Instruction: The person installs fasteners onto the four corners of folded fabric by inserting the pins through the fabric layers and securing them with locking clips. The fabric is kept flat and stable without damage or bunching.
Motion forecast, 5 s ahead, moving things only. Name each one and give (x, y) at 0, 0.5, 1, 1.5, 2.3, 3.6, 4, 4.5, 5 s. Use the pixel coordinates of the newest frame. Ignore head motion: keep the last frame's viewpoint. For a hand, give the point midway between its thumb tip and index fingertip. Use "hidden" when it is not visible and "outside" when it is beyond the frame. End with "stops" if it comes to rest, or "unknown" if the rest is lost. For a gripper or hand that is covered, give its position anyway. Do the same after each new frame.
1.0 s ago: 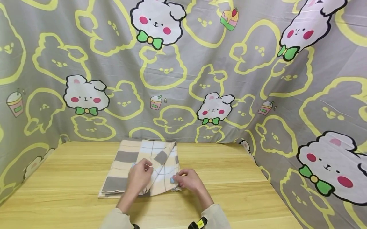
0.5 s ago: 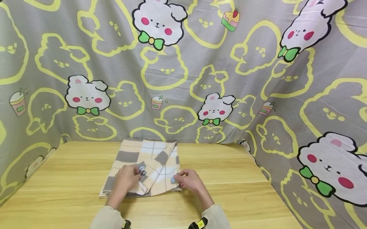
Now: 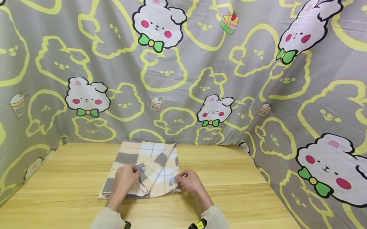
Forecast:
light blue fastener piece: (142, 169) (156, 163) (171, 171) (167, 175) (169, 181) (173, 179) hidden hidden hidden
round blue fastener: (172, 181) (171, 181) (173, 180) (174, 178) (175, 181) (178, 184) (178, 188) stops
left hand: (138, 174) (153, 169) (170, 180) (168, 177) (169, 183) (176, 181) (173, 182) stops
right hand: (176, 180) (178, 172) (173, 175) (177, 182) (179, 185) (178, 177) (177, 175) (176, 181) (178, 181)

